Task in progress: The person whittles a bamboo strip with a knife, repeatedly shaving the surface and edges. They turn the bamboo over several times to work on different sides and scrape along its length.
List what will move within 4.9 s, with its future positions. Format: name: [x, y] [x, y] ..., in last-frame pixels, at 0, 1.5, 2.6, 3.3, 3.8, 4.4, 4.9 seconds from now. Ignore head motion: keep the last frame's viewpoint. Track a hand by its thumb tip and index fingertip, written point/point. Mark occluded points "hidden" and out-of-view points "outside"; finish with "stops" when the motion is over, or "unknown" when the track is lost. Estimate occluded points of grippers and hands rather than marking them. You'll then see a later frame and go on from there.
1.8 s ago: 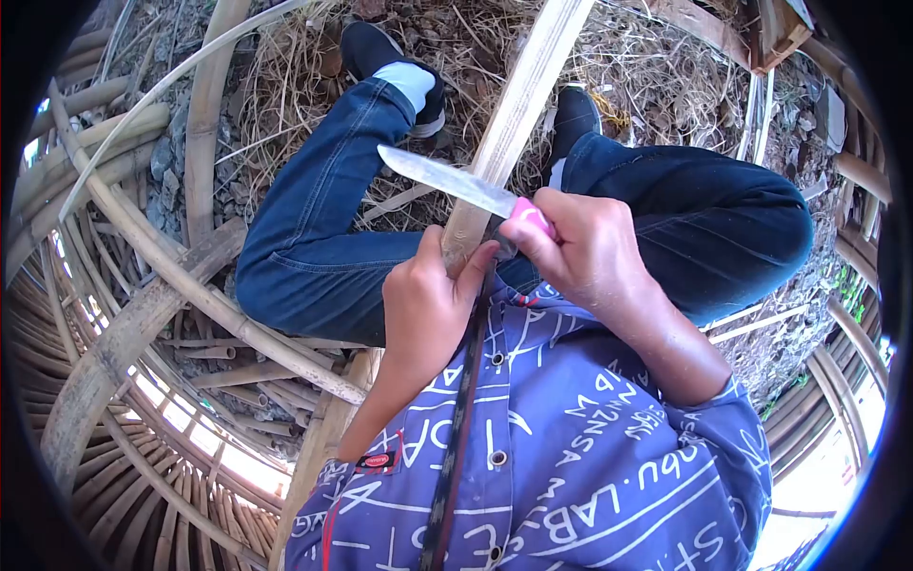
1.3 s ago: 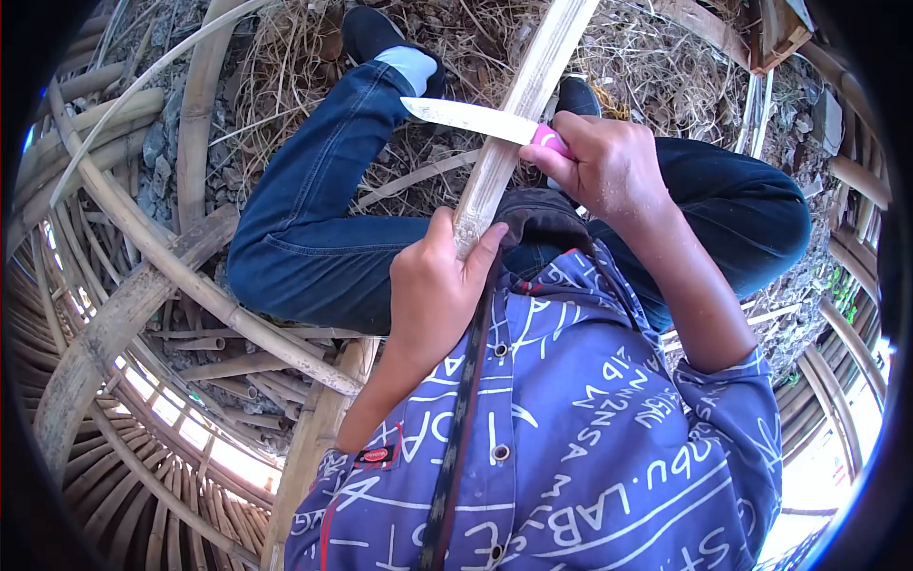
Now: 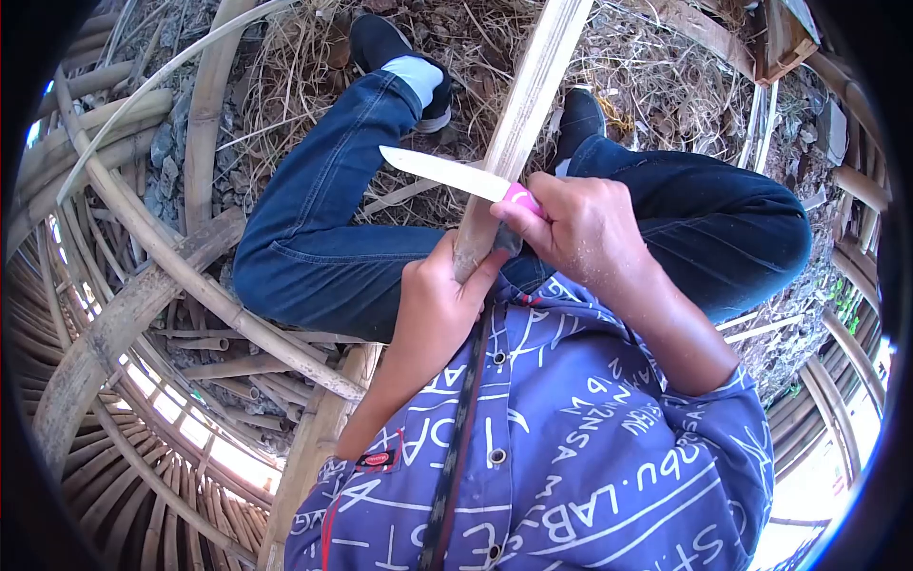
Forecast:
knife with pink handle: [471, 181] [455, 227] [460, 225] [684, 91] [447, 238] [488, 183] [557, 4]
pale bamboo strip: [553, 40] [560, 49] [513, 177] [510, 188] [519, 97] [538, 33] [514, 35]
left hand: [502, 248]/[479, 247] [494, 262]/[481, 259] [501, 260]/[488, 249] [488, 300]/[472, 289] [497, 283]/[490, 284] [507, 276]/[490, 266] [472, 281]/[456, 284]
right hand: [495, 210]/[544, 208] [473, 256]/[526, 257] [490, 249]/[543, 231] [684, 97]/[712, 121] [480, 256]/[530, 258] [510, 208]/[561, 208] [569, 33]/[601, 59]

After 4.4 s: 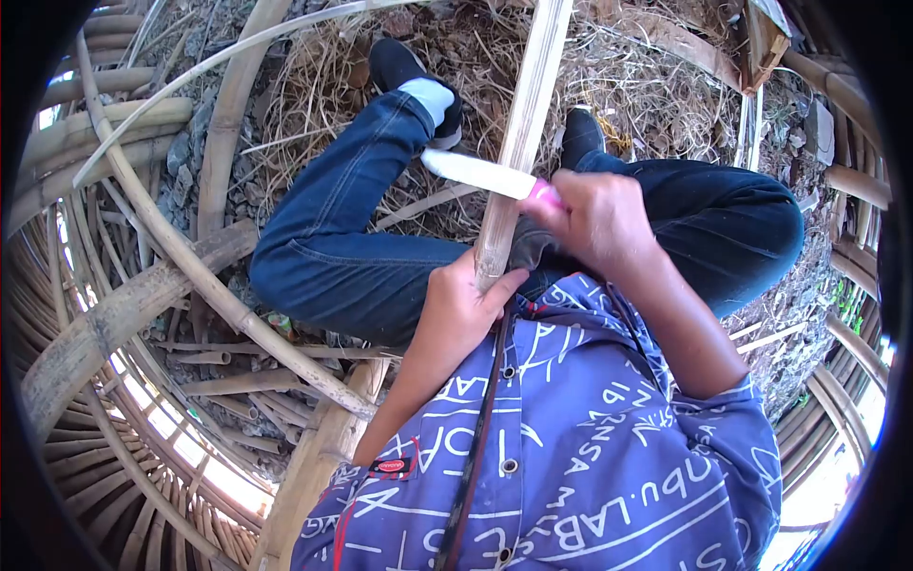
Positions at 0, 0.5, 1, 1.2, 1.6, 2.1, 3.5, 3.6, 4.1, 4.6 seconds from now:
knife with pink handle: [502, 180] [558, 25] [503, 91] [494, 83] [475, 103] [492, 72] [554, 15] [560, 15] outside [473, 79]
pale bamboo strip: [544, 50] [523, 54] [512, 45] [514, 49] [524, 57] [528, 65] [559, 71] [563, 69] [548, 69] [540, 75]
left hand: [520, 267]/[503, 261] [486, 276]/[470, 280] [431, 320]/[415, 329] [428, 324]/[409, 335] [426, 307]/[408, 321] [433, 303]/[408, 326] stops
right hand: [523, 200]/[568, 203] [569, 48]/[597, 73] [524, 109]/[565, 125] [515, 101]/[558, 120] [499, 116]/[547, 127] [508, 84]/[557, 91] [560, 32]/[611, 44] [569, 33]/[619, 42] outside/[703, 6] [503, 87]/[547, 102]

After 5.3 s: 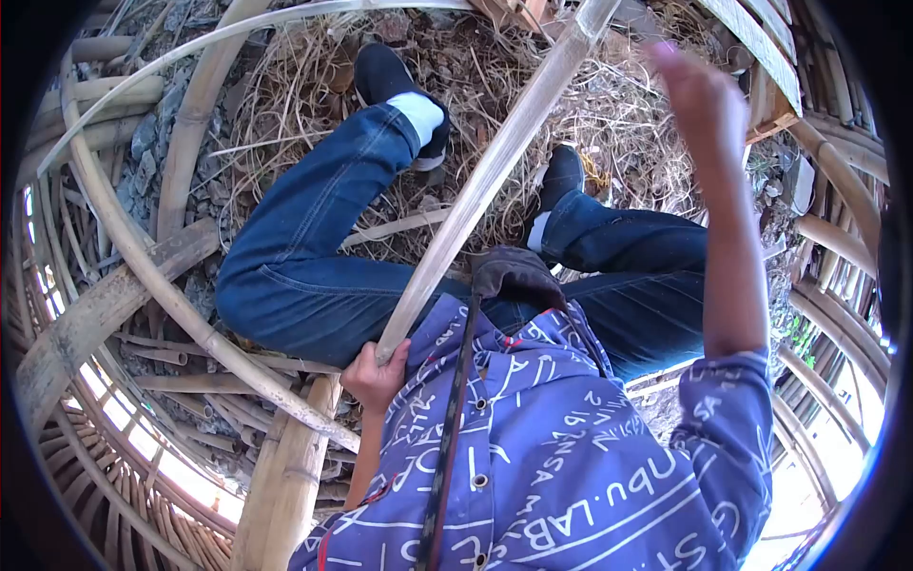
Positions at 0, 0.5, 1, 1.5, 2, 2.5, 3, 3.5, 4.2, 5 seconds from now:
knife with pink handle: [651, 37] [420, 227] [602, 53] [425, 225] [619, 47] [464, 195] [516, 98] [503, 119] [552, 31] [497, 146]
pale bamboo strip: [536, 103] [532, 108] [536, 105] [517, 121] [535, 112] [515, 110] [518, 99] [523, 94] [525, 82] [536, 89]
right hand: [657, 47]/[671, 63] [450, 251]/[486, 251] [603, 88]/[617, 119] [452, 242]/[494, 246] [617, 83]/[635, 96] [489, 222]/[521, 234] [524, 131]/[564, 144] [519, 148]/[558, 170] [560, 59]/[577, 90] [524, 159]/[566, 176]

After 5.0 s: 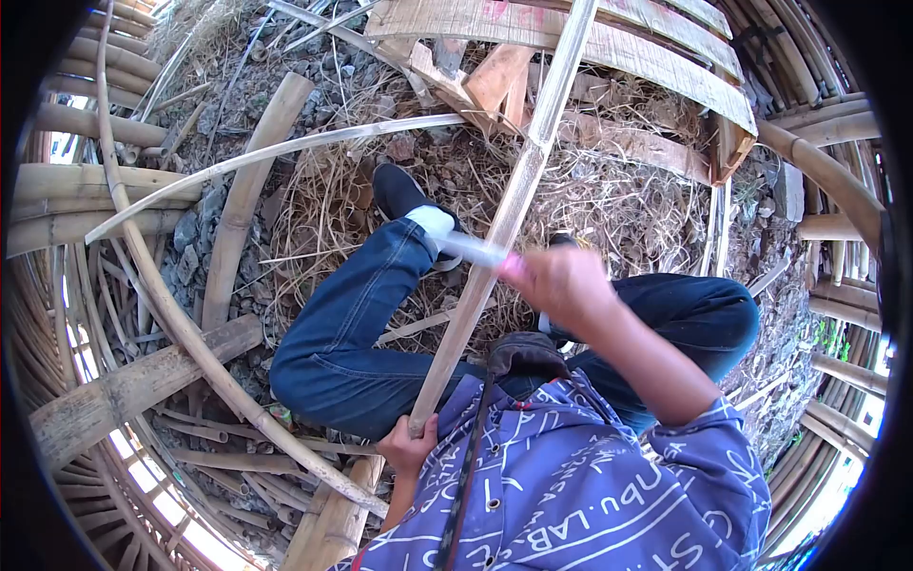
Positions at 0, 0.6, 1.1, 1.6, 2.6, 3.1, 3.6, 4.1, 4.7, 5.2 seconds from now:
knife with pink handle: [485, 256] [535, 191] [597, 130] [600, 142] [702, 100] [630, 125] [620, 146] [581, 184] [704, 115] [749, 147]
pale bamboo strip: [521, 193] [515, 198] [560, 223] [566, 220] [573, 219] [556, 223] [560, 208] [562, 205] [567, 216] [603, 227]
left hand: [436, 411]/[414, 430] [433, 414]/[413, 428] [426, 442]/[408, 446] [418, 435]/[407, 441] [425, 435]/[403, 450] [418, 436]/[398, 456] [423, 434]/[401, 453] [427, 432]/[402, 449] [424, 433]/[400, 448] [406, 428]/[376, 440]
right hand: [504, 264]/[542, 268] [553, 206]/[585, 214] [611, 146]/[623, 167] [619, 150]/[640, 178] [705, 111]/[716, 144] [645, 139]/[659, 173] [633, 166]/[657, 194] [593, 200]/[625, 209] [707, 128]/[721, 155] [753, 166]/[749, 198]

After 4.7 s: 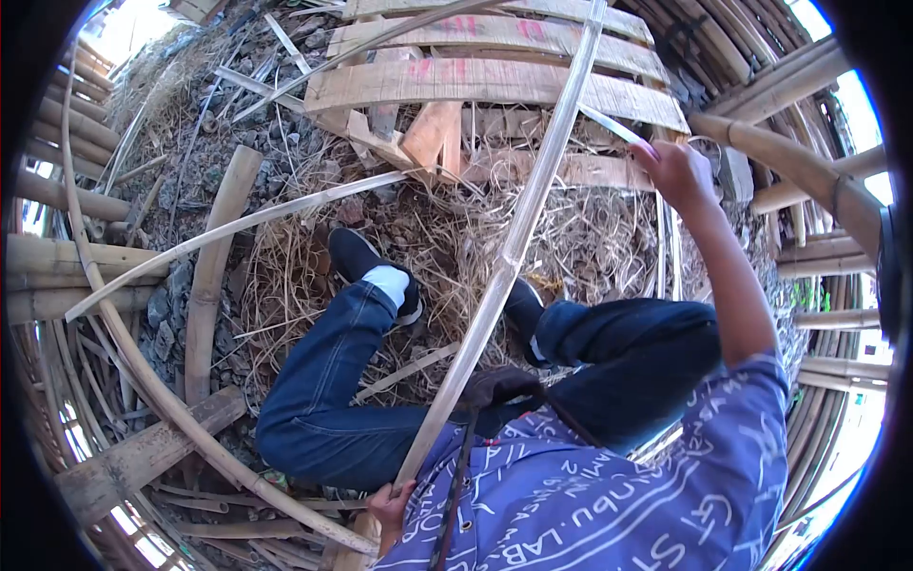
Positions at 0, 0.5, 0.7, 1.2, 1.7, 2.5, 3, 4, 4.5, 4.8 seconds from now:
knife with pink handle: [623, 133] [667, 155] [616, 165] [586, 135] [562, 157] [510, 228] [513, 193] [699, 108] [782, 138] [751, 260]
pale bamboo strip: [514, 253] [547, 258] [526, 253] [497, 227] [488, 222] [518, 150] [527, 145] [674, 80] [746, 137] [726, 219]
left hand: [414, 477]/[395, 495] [394, 474]/[368, 489] [384, 472]/[362, 482] [370, 476]/[347, 487] [380, 461]/[359, 473] [460, 380]/[451, 386] [486, 377]/[475, 386] [622, 295]/[609, 297] [450, 34]/outside [413, 33]/[419, 29]
right hand: [627, 144]/[647, 166] [672, 172]/[677, 201] [637, 179]/[652, 205] [600, 147]/[616, 166] [583, 162]/[596, 184] [534, 233]/[556, 237] [542, 189]/[564, 198] [657, 120]/[666, 122] [755, 160]/[763, 149] [728, 273]/[736, 273]

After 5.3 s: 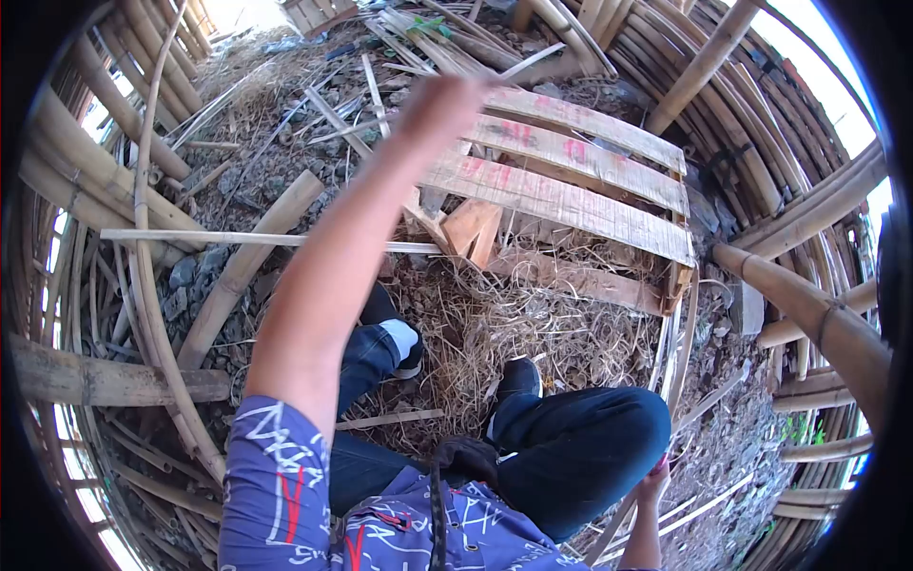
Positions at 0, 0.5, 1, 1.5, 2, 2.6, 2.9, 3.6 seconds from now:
knife with pink handle: [665, 457] [672, 433] [571, 346] [577, 316] [548, 331] [536, 325] [536, 332] [477, 393]
pale bamboo strip: [671, 414] [673, 391] [674, 383] stops
brownish bamboo strip: [428, 106] [257, 177] [263, 313] [476, 357] [503, 339] [507, 328] [511, 325] [534, 318]
left hand: [484, 87]/[485, 80] [294, 167]/[315, 134] [270, 454]/[294, 469] [379, 510]/[419, 532] [349, 427]/[355, 404] [409, 456]/[398, 450] [435, 454]/[419, 439] [479, 436]/[464, 428]
right hand: [647, 460]/[653, 453] [656, 433]/[665, 430] [531, 377]/[537, 377] [483, 351]/[515, 354] [480, 353]/[493, 346] [479, 348]/[491, 344] [527, 353]/[503, 364] [487, 413]/[488, 427]

